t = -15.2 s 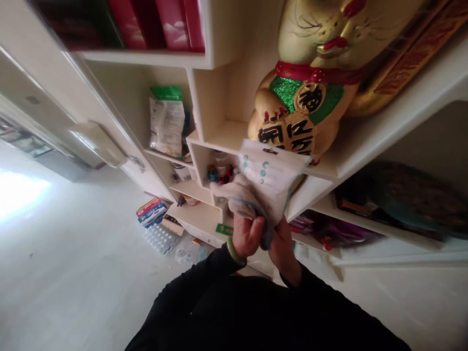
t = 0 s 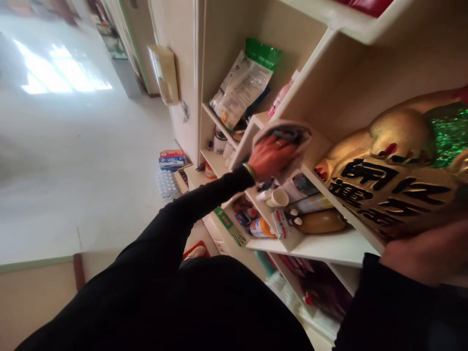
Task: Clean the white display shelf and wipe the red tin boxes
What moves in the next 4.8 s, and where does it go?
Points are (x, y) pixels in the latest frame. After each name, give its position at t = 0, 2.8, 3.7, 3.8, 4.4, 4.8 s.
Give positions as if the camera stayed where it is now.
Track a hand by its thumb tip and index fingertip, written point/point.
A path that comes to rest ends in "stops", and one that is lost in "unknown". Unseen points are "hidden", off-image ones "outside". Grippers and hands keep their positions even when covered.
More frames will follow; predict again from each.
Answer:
grey cleaning cloth: (287, 144) (250, 210) (291, 180) (291, 180) (279, 176) (276, 177)
golden lucky cat statue: hidden outside outside (464, 114) (452, 113) outside
left hand: (296, 156)/(296, 152) (327, 188)/(335, 136) (320, 169)/(333, 116) (318, 166)/(330, 114) (311, 167)/(325, 118) (309, 167)/(324, 119)

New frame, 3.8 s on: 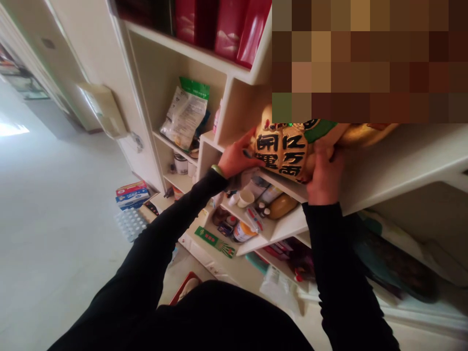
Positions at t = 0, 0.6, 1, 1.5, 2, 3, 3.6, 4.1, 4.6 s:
grey cleaning cloth: (247, 181) (238, 180) (236, 182) (235, 182) (230, 173) (234, 175) (246, 234) (321, 186) (313, 156)
left hand: (261, 165)/(256, 128) (257, 167)/(254, 131) (256, 168)/(254, 131) (252, 165)/(245, 135) (258, 147)/(247, 130) (263, 148)/(255, 139) (239, 185)/(244, 188) (278, 199)/(280, 166) (281, 115)/(273, 102)
right hand: (318, 141)/(325, 140) (312, 147)/(317, 146) (310, 149)/(315, 148) (311, 157)/(318, 153) (294, 165)/(309, 154) (298, 164)/(311, 154) (277, 235)/(269, 226) (311, 188)/(336, 165) (305, 152)/(319, 121)

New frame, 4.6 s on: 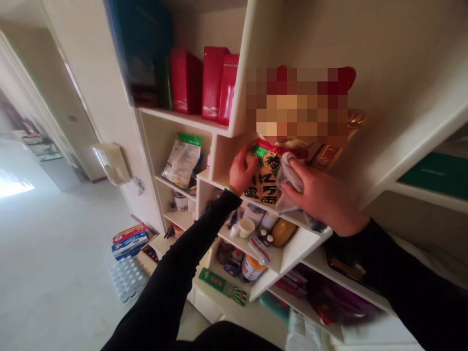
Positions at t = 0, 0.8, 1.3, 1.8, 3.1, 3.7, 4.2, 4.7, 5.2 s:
grey cleaning cloth: (290, 182) (304, 198) hidden hidden (263, 267) (227, 300) hidden hidden hidden
golden lucky cat statue: (285, 148) (285, 153) (284, 156) (283, 156) (278, 156) stops
small white pill bottle: (235, 230) (235, 230) (235, 230) (235, 230) (235, 230) (235, 230) (235, 230) (236, 230) (226, 225)
left hand: (258, 155)/(251, 145) (257, 154)/(250, 143) (258, 155)/(250, 143) (258, 155)/(251, 143) (259, 264)/(255, 247) (228, 258)/(228, 272) (229, 243)/(230, 239) (239, 236)/(233, 226) (229, 229)/(226, 222)
right hand: (282, 180)/(287, 156) (293, 204)/(301, 178) unknown

